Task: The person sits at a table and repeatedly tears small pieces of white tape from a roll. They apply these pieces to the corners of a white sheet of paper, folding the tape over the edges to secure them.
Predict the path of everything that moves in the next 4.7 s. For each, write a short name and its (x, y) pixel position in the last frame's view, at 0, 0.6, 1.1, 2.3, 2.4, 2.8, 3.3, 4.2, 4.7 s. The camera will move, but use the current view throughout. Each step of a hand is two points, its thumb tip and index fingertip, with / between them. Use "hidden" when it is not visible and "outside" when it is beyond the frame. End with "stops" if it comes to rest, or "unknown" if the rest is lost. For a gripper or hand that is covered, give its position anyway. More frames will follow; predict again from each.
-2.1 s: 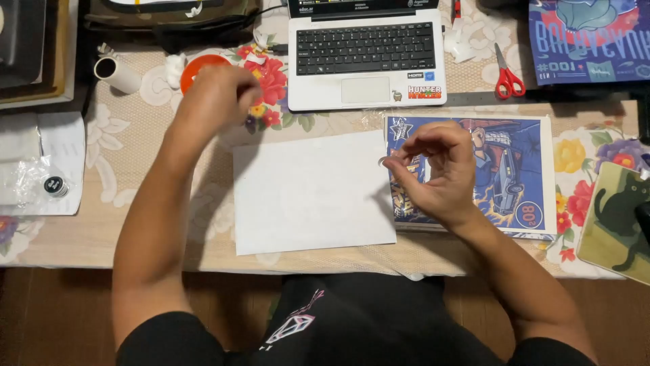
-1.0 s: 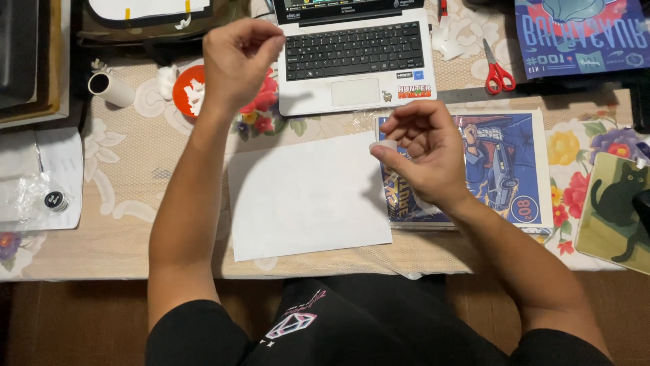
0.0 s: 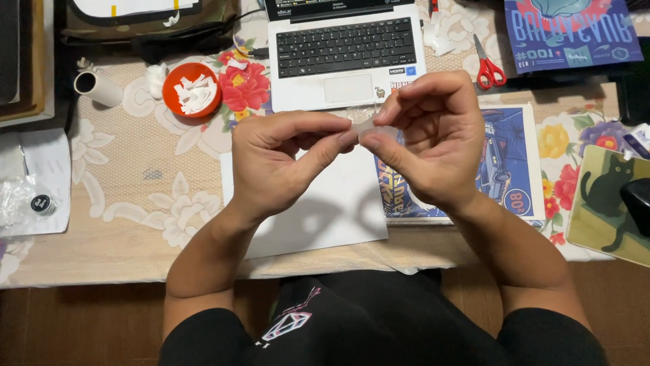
small piece of white tape: (372, 130) (379, 135) (377, 134) (384, 144) (384, 147) (377, 149) (370, 146) (373, 153) (378, 164)
left hand: (352, 139)/(347, 128) (357, 147)/(352, 133) (356, 147)/(350, 133) (358, 159)/(356, 146) (361, 171)/(353, 148) (361, 171)/(352, 155) (358, 161)/(347, 144) (359, 166)/(341, 146) (398, 198)/(377, 163)
right hand: (368, 138)/(409, 96) (371, 137)/(416, 101) (371, 140)/(418, 101) (371, 152)/(413, 113) (369, 158)/(416, 109) (366, 165)/(391, 104) (372, 151)/(408, 119) (380, 144)/(413, 126) (390, 140)/(428, 118)

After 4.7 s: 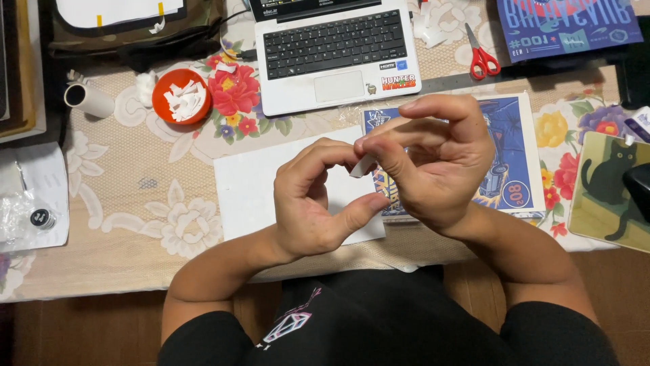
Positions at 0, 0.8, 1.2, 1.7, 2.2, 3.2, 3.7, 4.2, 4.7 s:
small piece of white tape: (363, 166) (364, 171) (367, 164) (371, 180) (396, 182) (388, 176) (376, 176) (383, 175) (374, 173)
left hand: (385, 199)/(362, 164) (371, 180)/(366, 181) (363, 177)/(361, 174) (374, 187)/(373, 183) (384, 198)/(384, 188) (379, 191)/(380, 187) (374, 188)/(371, 191) (382, 195)/(373, 181) (363, 184)/(365, 185)
right hand: (373, 140)/(410, 116) (370, 150)/(369, 168) (372, 162)/(349, 159) (372, 146)/(374, 182) (429, 117)/(401, 170) (392, 126)/(383, 171) (376, 145)/(376, 179) (384, 131)/(387, 168) (381, 135)/(377, 167)

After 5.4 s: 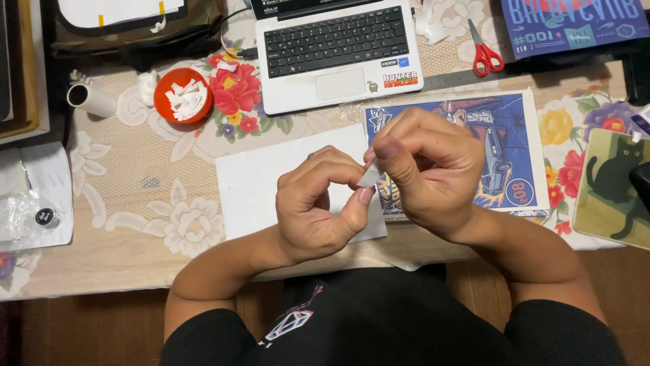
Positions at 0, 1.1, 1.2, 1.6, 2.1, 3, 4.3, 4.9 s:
small piece of white tape: (371, 175) (366, 178) (366, 178) (365, 178) (372, 161) (382, 166) (357, 127) (374, 156)
left hand: (370, 188)/(364, 183) (360, 186)/(360, 185) (362, 194)/(359, 185) (360, 187)/(360, 186) (370, 173)/(371, 171) (370, 181)/(373, 174) (352, 141)/(347, 148) (374, 159)/(372, 155)
right hand: (380, 141)/(376, 166) (376, 144)/(375, 170) (377, 144)/(375, 167) (375, 148)/(374, 171) (377, 139)/(375, 165) (391, 136)/(374, 171) (358, 153)/(356, 119) (373, 121)/(379, 156)

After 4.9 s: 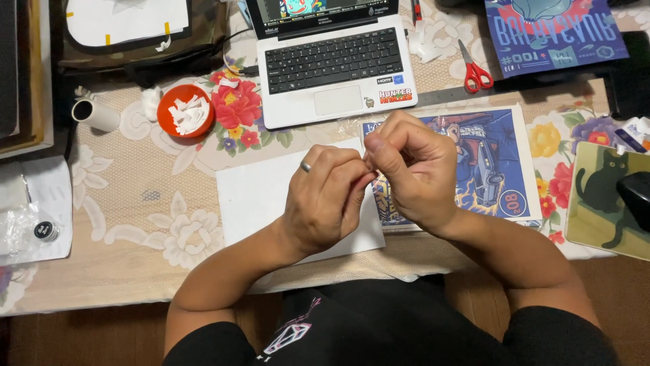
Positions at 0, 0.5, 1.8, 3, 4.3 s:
white sheet of paper: (276, 201) (276, 201) (276, 201) (276, 201) (271, 139)
small piece of white tape: (372, 170) (378, 155) (349, 133) hidden hidden
left hand: (372, 173)/(370, 169) (370, 163)/(365, 167) (344, 152)/(336, 154) (228, 194)/(201, 185) (368, 254)/(348, 183)
right hand: (371, 136)/(377, 169) (397, 105)/(384, 137) (383, 118)/(382, 125) (368, 175)/(371, 151) (369, 177)/(382, 134)

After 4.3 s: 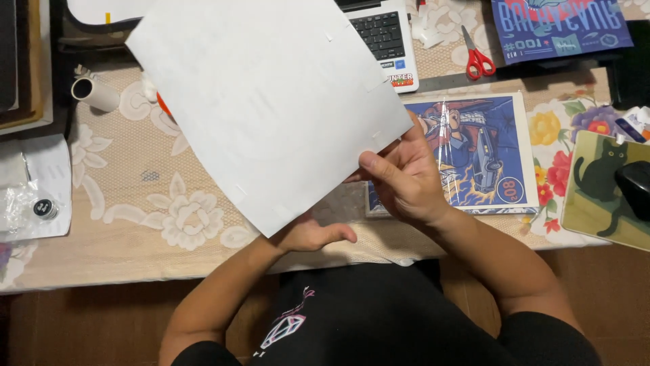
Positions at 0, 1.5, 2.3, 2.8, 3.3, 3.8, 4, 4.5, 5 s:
white sheet of paper: (269, 102) (234, 114) (221, 112) (218, 118) (231, 124) (272, 116) (307, 127) (325, 118) (267, 134)
left hand: (364, 235)/(346, 165) (351, 177)/(340, 144) (331, 170)/(311, 150) (325, 161)/(306, 147) (317, 161)/(294, 146) (328, 170)/(330, 162) (335, 183)/(335, 168) (337, 222)/(335, 196) (267, 240)/(253, 187)
right hand: (367, 156)/(381, 114) (365, 173)/(380, 187) (356, 177)/(371, 199) (355, 180)/(372, 210) (359, 189)/(404, 189) (359, 183)/(353, 167) (367, 190)/(369, 176) (373, 173)/(376, 164) (402, 156)/(408, 160)

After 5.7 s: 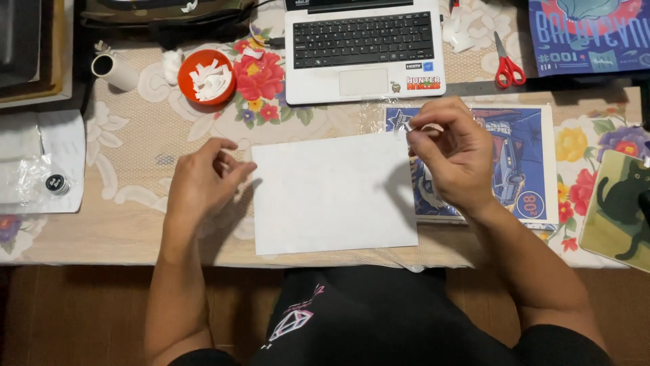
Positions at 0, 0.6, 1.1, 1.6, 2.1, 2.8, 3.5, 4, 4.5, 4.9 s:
small piece of white tape: (404, 127) (393, 136) (391, 138) (388, 140) (390, 136) (409, 48) (486, 74) (453, 120) (448, 135) (449, 138)
narrow white backing strip: hidden hidden hidden hidden hidden (396, 113) (421, 109) (430, 104) (423, 137) (422, 143)
left hand: (252, 170)/(235, 152) (241, 57)/(258, 55) (245, 54)/(254, 58) (242, 55)/(247, 62) (249, 39)/(253, 50) (378, 118)/(398, 120) (406, 120)/(403, 125) (407, 125)/(408, 122) (415, 147)/(418, 142) (417, 151)/(420, 145)
right hand: (413, 132)/(415, 122) (393, 137)/(400, 129) (392, 139)/(398, 131) (390, 141)/(395, 133) (394, 139)/(402, 126) (395, 122)/(437, 27) (426, 112)/(498, 51) (444, 132)/(510, 94) (429, 146)/(506, 111) (431, 146)/(508, 112)

